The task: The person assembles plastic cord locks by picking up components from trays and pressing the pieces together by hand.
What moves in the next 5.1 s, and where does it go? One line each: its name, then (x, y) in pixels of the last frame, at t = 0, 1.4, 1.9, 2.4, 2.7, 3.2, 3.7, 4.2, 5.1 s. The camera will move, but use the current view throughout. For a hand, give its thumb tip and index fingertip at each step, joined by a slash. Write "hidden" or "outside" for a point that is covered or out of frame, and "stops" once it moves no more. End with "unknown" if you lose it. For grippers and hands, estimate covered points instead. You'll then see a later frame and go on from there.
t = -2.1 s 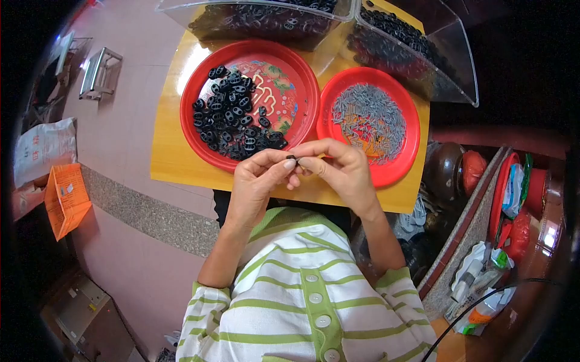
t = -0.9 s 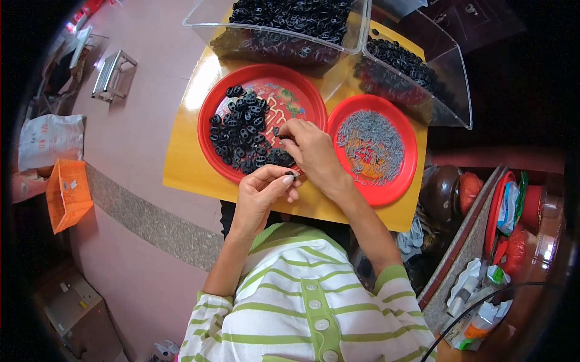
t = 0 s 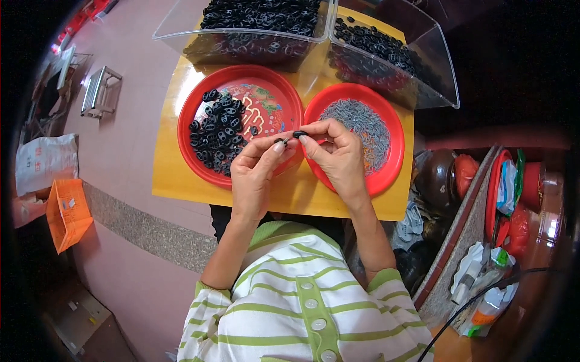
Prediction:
black plastic cord lock piece: (279, 141) (289, 148) (290, 148) (290, 152) (290, 152) (300, 160) (303, 180) hidden hidden
black plastic cord lock piece: (300, 134) (300, 142) (298, 144) (295, 149) (293, 149) (302, 158) (305, 179) hidden hidden
black plastic cord lock piece: hidden hidden hidden hidden hidden hidden (256, 129) (255, 125) (288, 171)
left hand: (278, 144)/(285, 135) (288, 152)/(293, 147) (288, 153)/(294, 148) (288, 156)/(295, 152) (280, 152)/(289, 150) (290, 161)/(295, 146) (296, 183)/(299, 173) (252, 131)/(251, 120) (284, 173)/(286, 163)
right hand: (306, 138)/(305, 133) (308, 149)/(305, 137) (306, 151)/(303, 139) (302, 157)/(299, 147) (294, 164)/(297, 142) (302, 171)/(308, 154) (305, 187)/(306, 180) (404, 59)/(408, 44) (329, 155)/(331, 151)

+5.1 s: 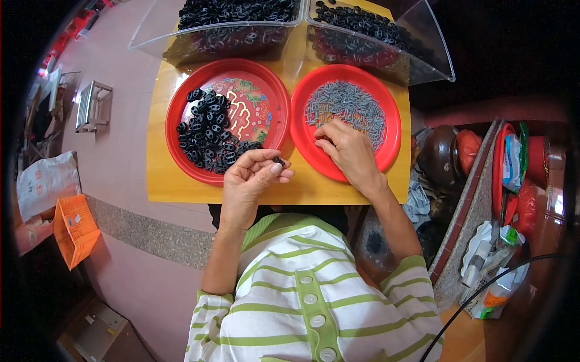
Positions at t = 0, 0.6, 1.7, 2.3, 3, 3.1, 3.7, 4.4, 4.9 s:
black plastic cord lock piece: (278, 162) (288, 167) (287, 166) (275, 173) (266, 193) (264, 196) (266, 194) (256, 179) (258, 152)
small gray pin: hidden (310, 138) (293, 167) (280, 175) (275, 194) (274, 197) (276, 194) (265, 179) (266, 154)
black plastic cord lock piece: hidden hidden hidden hidden hidden hidden hidden (246, 138) (273, 143)
left hand: (275, 164)/(276, 154) (283, 171)/(289, 164) (285, 168)/(293, 165) (273, 175)/(277, 172) unknown
right hand: (322, 142)/(324, 137) (317, 144)/(316, 140) (300, 165)/(295, 161) (289, 171)/(281, 162) (240, 154)/(240, 151) (243, 155)/(241, 151) (239, 156)/(236, 148) (251, 143)/(248, 133) (282, 145)/(275, 135)

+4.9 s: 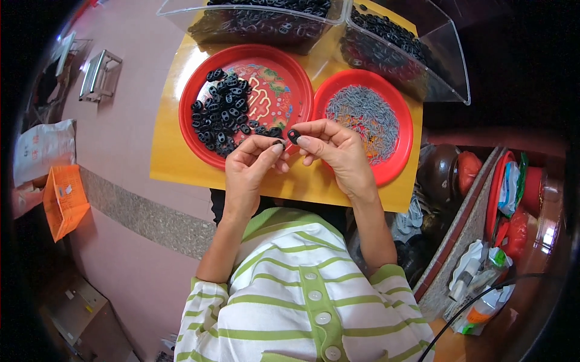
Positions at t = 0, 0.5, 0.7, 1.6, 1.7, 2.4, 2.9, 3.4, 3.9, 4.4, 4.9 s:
black plastic cord lock piece: (277, 143) (286, 145) (287, 145) (291, 146) (292, 145) (317, 161) (311, 158) hidden hidden hidden hidden
black plastic cord lock piece: (294, 136) (295, 141) (297, 141) (295, 142) (295, 142) (318, 159) (313, 157) hidden hidden hidden hidden
black plastic cord lock piece: hidden hidden hidden hidden hidden hidden hidden hidden (243, 128) (291, 154) (307, 166)
left hand: (276, 146)/(280, 145) (285, 150)/(288, 147) (286, 149)/(289, 146) (284, 146)/(293, 146) (283, 146)/(292, 145) (310, 165)/(314, 151) (304, 161)/(308, 152) (251, 127)/(253, 115) (253, 129)/(250, 120) (290, 159)/(287, 147) (302, 169)/(307, 161)
right hand: (303, 139)/(297, 128) (307, 146)/(299, 134) (307, 146)/(300, 134) (299, 156)/(300, 134) (298, 156)/(301, 134) (317, 171)/(319, 155) (314, 165)/(313, 154) (417, 44)/(425, 29) (342, 135)/(344, 131) (340, 137)/(347, 133) (337, 132)/(343, 131)

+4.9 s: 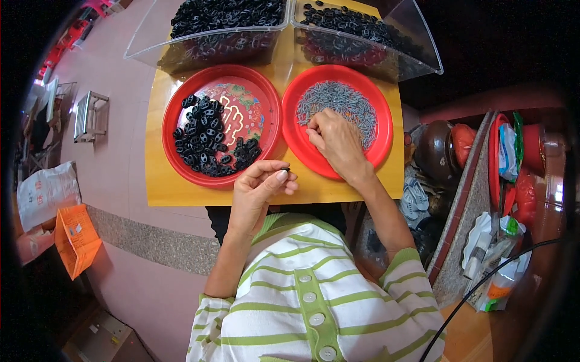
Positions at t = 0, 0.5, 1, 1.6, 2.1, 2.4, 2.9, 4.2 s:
black plastic cord lock piece: (285, 169) (285, 162) (285, 161) (284, 162) (284, 162) (284, 165) (276, 162) (258, 195)
small gray pin: hidden (308, 137) (290, 157) (289, 159) (288, 160) (286, 161) (282, 163) (266, 196)
left hand: (281, 174)/(286, 165) (283, 168)/(284, 155) (282, 165)/(286, 159) (279, 163)/(287, 160) (278, 164)/(287, 160) (279, 166)/(287, 163) (273, 165)/(280, 161) (257, 198)/(259, 192)
right hand: (313, 131)/(319, 129) (315, 142)/(312, 137) (298, 156)/(293, 149) (297, 158)/(291, 152) (295, 159)/(290, 154) (293, 165)/(288, 161) (290, 160)/(286, 156) (238, 160)/(238, 151)

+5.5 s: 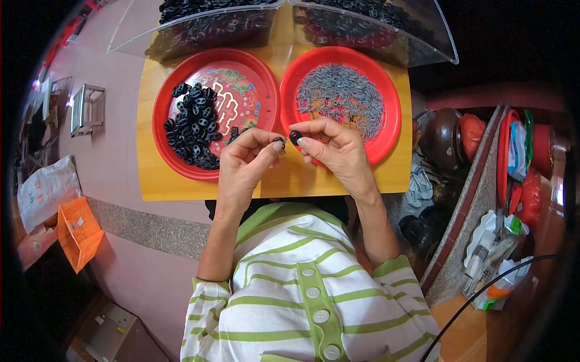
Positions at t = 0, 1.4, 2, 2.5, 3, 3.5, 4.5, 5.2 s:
black plastic cord lock piece: (278, 141) (285, 133) (296, 135) (294, 130) hidden hidden hidden hidden
black plastic cord lock piece: hidden hidden hidden hidden (233, 131) (247, 139) (279, 160) (287, 164)
left hand: (278, 144)/(279, 142) (278, 136)/(286, 132) (286, 140)/(288, 125) (283, 135)/(285, 120) (231, 136)/(229, 124) (238, 137)/(235, 131) (277, 163)/(278, 154) (283, 166)/(285, 158)
right hand: (304, 142)/(295, 127) (293, 141)/(290, 126) (297, 149)/(300, 131) (304, 133)/(300, 120) (394, 24)/(398, 8) (311, 115)/(314, 112) (324, 121)/(319, 115) (320, 117)/(320, 113)

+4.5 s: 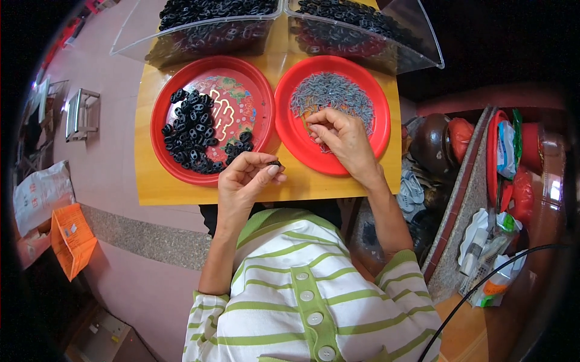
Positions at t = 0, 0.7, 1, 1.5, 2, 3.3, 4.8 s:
black plastic cord lock piece: (275, 164) (282, 168) (282, 168) (276, 166) (268, 160) (268, 154) (264, 150)
small gray pin: hidden hidden hidden hidden (293, 146) (270, 149) (269, 149)
left hand: (273, 167)/(274, 159) (278, 169)/(281, 162) (277, 171)/(280, 162) (271, 167)/(275, 159) (265, 164)/(266, 150) (262, 155)/(271, 152) (260, 153)/(268, 150)
right hand: (317, 127)/(312, 121) (313, 123)/(313, 119) (309, 122)/(311, 118) (313, 137)/(314, 130) (302, 149)/(303, 144) (278, 145)/(275, 143) (277, 146)/(278, 141)

